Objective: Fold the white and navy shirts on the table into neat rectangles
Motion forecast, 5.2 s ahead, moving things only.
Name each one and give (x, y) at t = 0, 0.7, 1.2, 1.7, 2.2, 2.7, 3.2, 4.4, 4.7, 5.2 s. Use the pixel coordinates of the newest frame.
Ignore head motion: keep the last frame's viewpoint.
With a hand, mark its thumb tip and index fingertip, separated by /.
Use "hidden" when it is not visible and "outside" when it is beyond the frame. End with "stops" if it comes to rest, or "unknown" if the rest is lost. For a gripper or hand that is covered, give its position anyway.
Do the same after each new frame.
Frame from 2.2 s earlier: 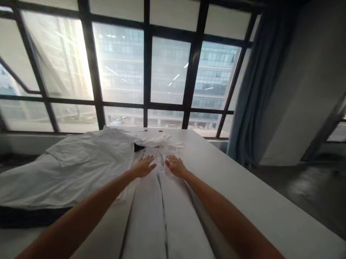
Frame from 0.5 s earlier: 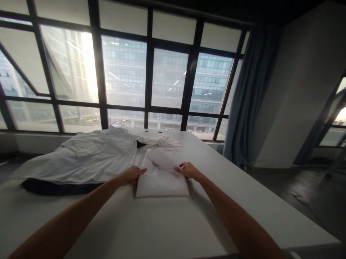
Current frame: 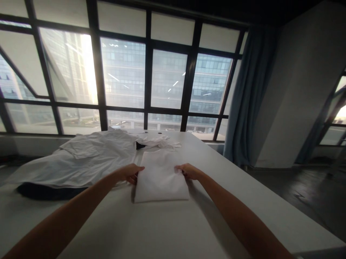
white shirt: (161, 176) (161, 171) (162, 179) (161, 178) (161, 178) (159, 182) (159, 182) (160, 176) (165, 177) (169, 169)
left hand: (147, 167)/(142, 172) (147, 152)/(149, 152) (154, 166)/(153, 160) (151, 154)/(149, 153) (155, 164)/(156, 159) (158, 184)/(156, 176) (153, 166)/(150, 160) (154, 180)/(152, 170) (153, 167)/(151, 165) (147, 164)/(145, 158)
right hand: (176, 167)/(178, 169) (173, 154)/(171, 153) (172, 164)/(175, 158) (174, 156)/(175, 152) (169, 163)/(170, 158) (163, 186)/(164, 176) (160, 167)/(164, 160) (166, 172)/(166, 165) (155, 188)/(159, 175) (171, 180)/(170, 170)

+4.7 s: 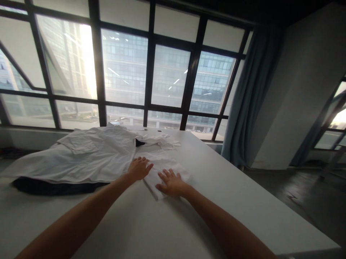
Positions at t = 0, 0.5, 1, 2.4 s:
white shirt: (165, 176) (169, 168) (206, 158) (211, 156)
white button-up shirt: (84, 156) (84, 156) (84, 156) (94, 165)
left hand: (152, 165)/(151, 163) (146, 162)/(144, 156) (134, 167)/(133, 161) (149, 170)/(145, 173)
right hand: (154, 186)/(158, 173) (170, 179)/(169, 169) (203, 163)/(203, 161) (207, 160)/(211, 160)

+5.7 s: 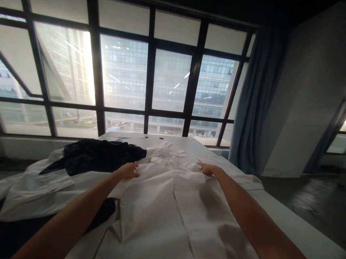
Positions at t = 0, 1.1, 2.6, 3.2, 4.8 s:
white button-up shirt: (170, 205) (171, 203) (179, 234) (181, 234) (171, 202)
left hand: (138, 174)/(138, 168) (147, 164)/(149, 163) (173, 182)/(172, 184) (177, 184)/(177, 185) (136, 165)/(133, 164)

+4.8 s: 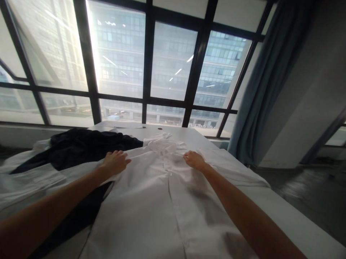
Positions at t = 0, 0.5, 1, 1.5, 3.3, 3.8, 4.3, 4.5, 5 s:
white button-up shirt: (168, 198) (166, 196) (165, 187) (160, 191) (159, 200) (159, 197) (159, 203) (160, 207) (160, 210)
right hand: (185, 156)/(184, 156) (199, 157)/(202, 161) (192, 151)/(194, 152) (185, 152)/(185, 154) (226, 160)/(225, 165) (225, 160)/(226, 162) (184, 159)/(186, 155) (162, 166)/(165, 164) (160, 176)/(162, 179)

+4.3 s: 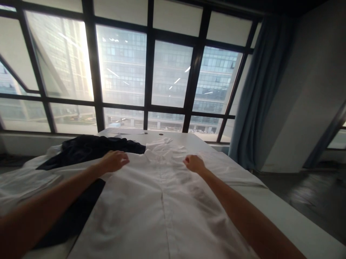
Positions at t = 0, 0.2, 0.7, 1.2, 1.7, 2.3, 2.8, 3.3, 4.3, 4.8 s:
left hand: (128, 160)/(127, 161) (144, 178)/(144, 170) (158, 174)/(158, 176) unknown
right hand: (184, 161)/(186, 158) (164, 168)/(167, 166) (162, 177)/(164, 179) (164, 173)/(164, 176) (164, 173)/(163, 174) (162, 173)/(164, 175) (163, 174)/(163, 174) (163, 174)/(161, 176) (162, 176)/(163, 179) (161, 173)/(161, 176)

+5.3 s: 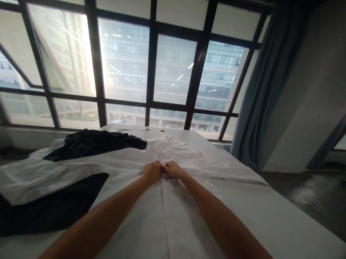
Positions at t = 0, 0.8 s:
white button-up shirt: (163, 200) (162, 193)
left hand: (161, 169)/(162, 171) (154, 161)/(152, 154)
right hand: (164, 167)/(164, 173) (168, 162)/(173, 155)

